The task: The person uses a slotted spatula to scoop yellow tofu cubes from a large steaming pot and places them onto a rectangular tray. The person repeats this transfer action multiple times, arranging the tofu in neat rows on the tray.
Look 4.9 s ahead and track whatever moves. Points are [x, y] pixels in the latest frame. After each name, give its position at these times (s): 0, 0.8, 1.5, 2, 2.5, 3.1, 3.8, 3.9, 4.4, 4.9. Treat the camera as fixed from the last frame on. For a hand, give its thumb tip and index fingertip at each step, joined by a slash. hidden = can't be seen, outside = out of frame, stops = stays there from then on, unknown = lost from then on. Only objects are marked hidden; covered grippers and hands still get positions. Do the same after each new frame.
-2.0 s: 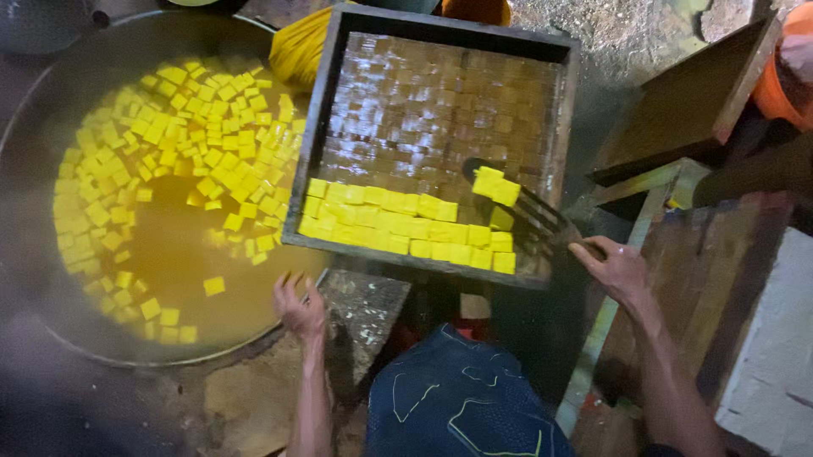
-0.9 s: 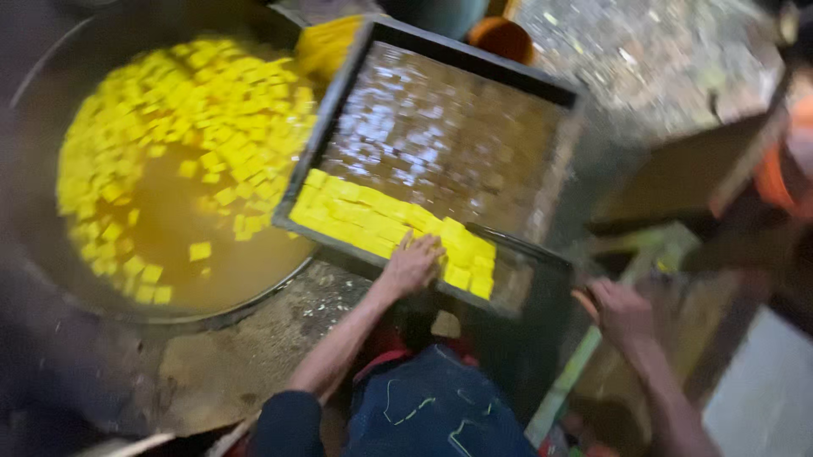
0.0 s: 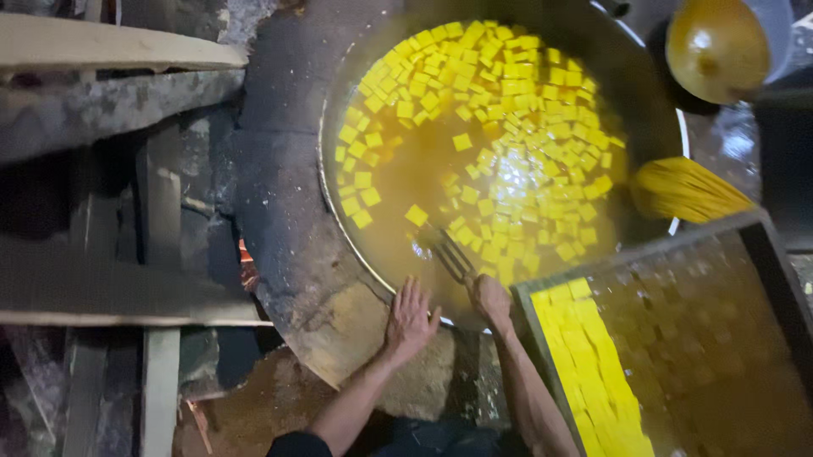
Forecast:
black slotted spatula: [455, 259] [427, 224] [452, 164] [462, 211] [507, 171] [638, 380] [630, 354] [635, 361] [634, 414] [592, 317]
row of yellow tofu cubes: hidden [418, 201] [455, 140] [465, 197] [515, 145] [632, 340] [598, 321] [599, 321] [608, 332] [608, 321]
left hand: [439, 306]/[425, 284] [437, 312]/[428, 295] [436, 318]/[427, 300] [436, 316]/[424, 301] [431, 312]/[417, 296] [559, 367]/[558, 339] [538, 363]/[537, 340] [545, 364]/[543, 338] [619, 330]/[620, 292] [492, 287]/[481, 261]
right hand: [462, 275]/[477, 281] [442, 254]/[444, 258] [458, 187]/[451, 196] [460, 222]/[450, 243] [497, 208]/[489, 211] [658, 426]/[652, 423] [639, 415]/[647, 409] [642, 423]/[649, 417] outside [577, 378]/[572, 372]

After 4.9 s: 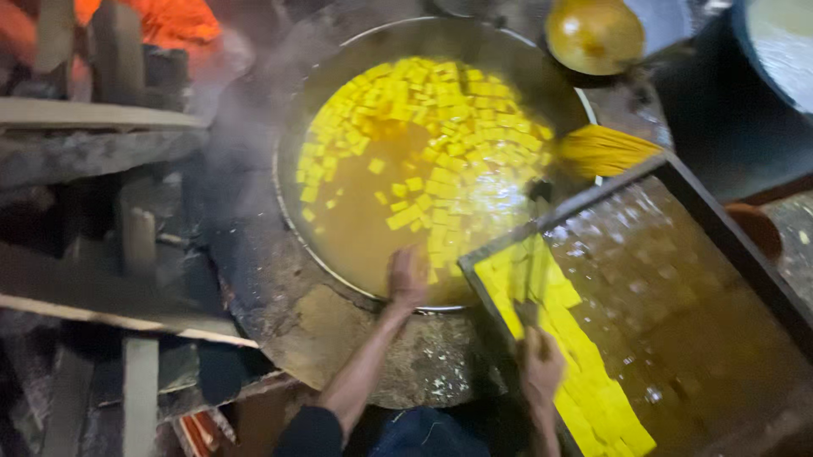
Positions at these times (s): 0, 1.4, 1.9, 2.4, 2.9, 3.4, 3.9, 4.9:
black slotted spatula: [532, 273] [403, 205] [414, 229] [420, 208] [419, 190] [408, 226] [405, 189] [372, 160]
row of yellow tofu cubes: hidden [402, 195] [419, 213] [423, 198] [421, 186] [408, 223] [404, 173] [364, 135]
left hand: [432, 260]/[418, 239] [383, 296]/[366, 277] [383, 299]/[365, 277] [381, 303]/[365, 284] [382, 306]/[365, 286] [377, 301]/[361, 281] [375, 300]/[356, 275] [366, 292]/[348, 273]
right hand: [530, 332]/[528, 330] [411, 237]/[417, 241] [409, 238]/[405, 245] [414, 220]/[415, 233] [417, 222]/[425, 226] [405, 244]/[412, 255] [405, 221]/[408, 229] [391, 202]/[391, 208]

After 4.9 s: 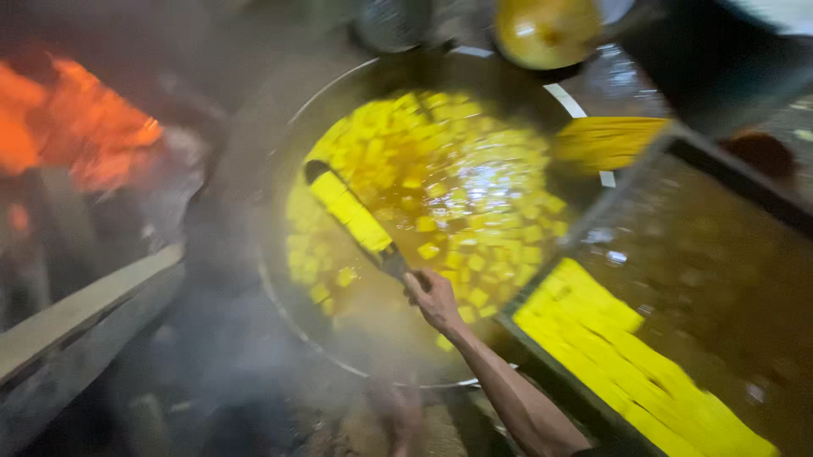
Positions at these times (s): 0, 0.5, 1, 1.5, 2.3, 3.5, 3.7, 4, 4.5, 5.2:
black slotted spatula: [368, 236] [689, 390] [741, 378] [784, 415] [465, 291] [480, 310] [476, 300] [370, 261] [406, 299] [353, 266]
row of yellow tofu cubes: [351, 212] [664, 353] [673, 358] [713, 383] [699, 367] [699, 367] [699, 367] [699, 367] hidden hidden
left hand: [408, 372]/[382, 358] [482, 394]/[460, 370] [606, 419]/[589, 392] [726, 388]/[724, 365] [439, 367]/[413, 350] [443, 379]/[422, 364] [444, 377]/[424, 362] [443, 375]/[421, 362] [440, 369]/[420, 356] [441, 377]/[421, 363]
right hand: [405, 277]/[406, 279] outside/[745, 450] [783, 451]/[793, 451] outside [491, 333]/[480, 340] [470, 331]/[469, 340] [469, 329]/[467, 335] [382, 299]/[389, 287] [425, 325]/[443, 322] [371, 292]/[379, 295]

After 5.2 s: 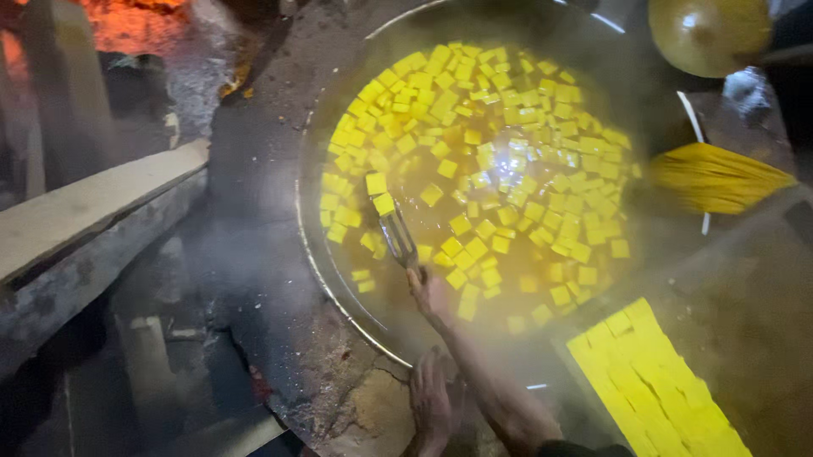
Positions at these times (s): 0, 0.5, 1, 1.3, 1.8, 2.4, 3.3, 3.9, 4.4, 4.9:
black slotted spatula: [396, 235] [466, 283] [432, 218] [411, 214] [677, 391] [748, 420] [755, 406] [482, 310] [463, 278] [463, 229]
row of yellow tofu cubes: [380, 193] [463, 277] [416, 193] [390, 176] [643, 324] [701, 344] [684, 341] stops
left hand: [460, 378]/[440, 355] [461, 374]/[441, 352] [458, 373]/[435, 354] [454, 369]/[431, 349] [481, 400]/[464, 380] outside/[683, 434] [577, 406]/[563, 383] [486, 366]/[468, 346] [485, 376]/[471, 360] [474, 374]/[462, 360]
right hand: [410, 271]/[414, 274] [483, 318]/[495, 316] [445, 244]/[450, 245] [433, 252]/[431, 250] outside/[706, 442] outside/[773, 449] [772, 450]/[785, 434] [504, 336]/[511, 352] [470, 297]/[474, 310] [487, 273]/[481, 276]

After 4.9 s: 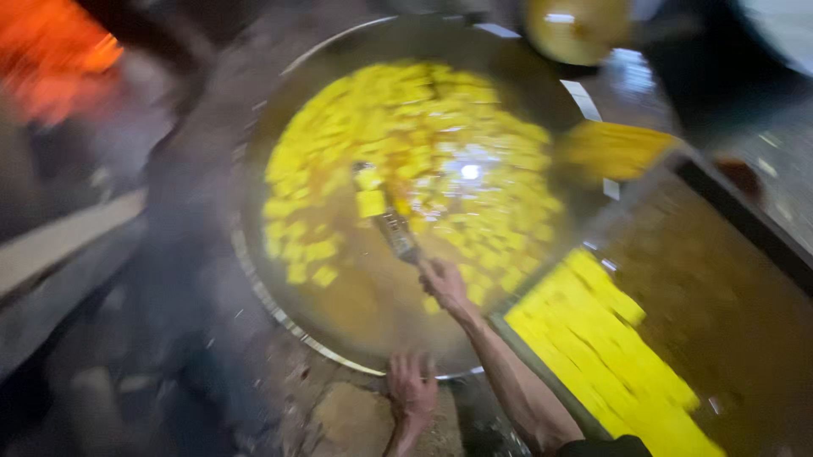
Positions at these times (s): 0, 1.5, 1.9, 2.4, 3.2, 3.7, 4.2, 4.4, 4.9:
black slotted spatula: [393, 226] [711, 379] [706, 429] [521, 276] [413, 236] [430, 256] [442, 223] [456, 208] [647, 368]
pair of yellow tofu cubes: [370, 192] [663, 395] [663, 395] hidden hidden hidden hidden hidden hidden
row of yellow tofu cubes: hidden hidden hidden hidden hidden [428, 241] [444, 203] [457, 188] [642, 342]
left hand: [431, 361]/[419, 351] [530, 382]/[524, 370] [644, 405]/[647, 377] [466, 335]/[450, 317] [433, 362]/[412, 346] [431, 361]/[410, 349] [419, 356]/[400, 342] [408, 344]/[391, 332] [415, 367]/[403, 355]
right hand: [420, 262]/[419, 266] outside/[753, 455] outside [555, 363]/[544, 360] [413, 244]/[422, 233] [444, 298]/[455, 293] [434, 246]/[437, 253] [454, 253]/[449, 256] [688, 434]/[679, 424]

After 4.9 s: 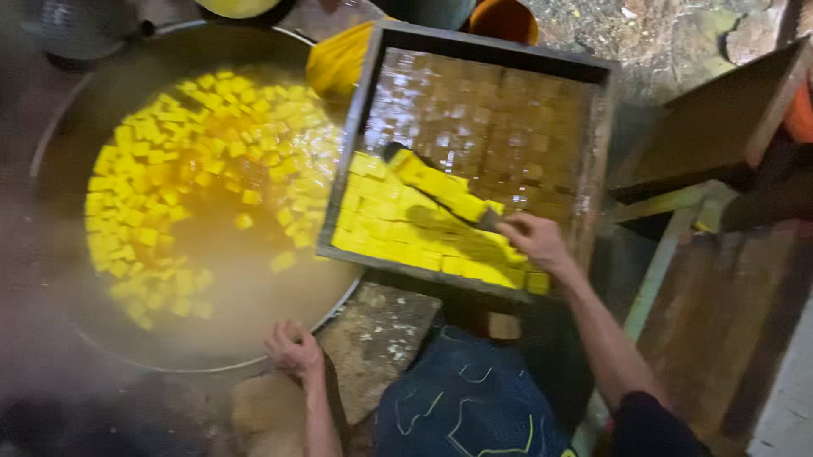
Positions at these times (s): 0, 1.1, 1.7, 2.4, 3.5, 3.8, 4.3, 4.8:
black slotted spatula: [457, 203] [525, 185] [603, 205] [591, 237] [277, 216] [252, 191] [441, 195] [599, 261]
row of yellow tofu cubes: [440, 187] [499, 197] [504, 197] [495, 213] hidden hidden hidden hidden
yellow tofu cube: hidden hidden hidden hidden [244, 179] [228, 155] [405, 141] [557, 213]
left hand: [300, 321]/[285, 319] [400, 283]/[391, 278] [516, 199]/[528, 168] [480, 242]/[476, 223] [339, 298]/[324, 296] [345, 306]/[327, 299] [320, 316]/[311, 310] [469, 237]/[463, 226]
right hand: [503, 229]/[504, 227] [574, 213]/[585, 203] [648, 247]/[667, 243] [636, 282]/[653, 275] [287, 228]/[295, 240] [267, 219]/[274, 225] [474, 249]/[477, 251] [614, 321]/[628, 316]

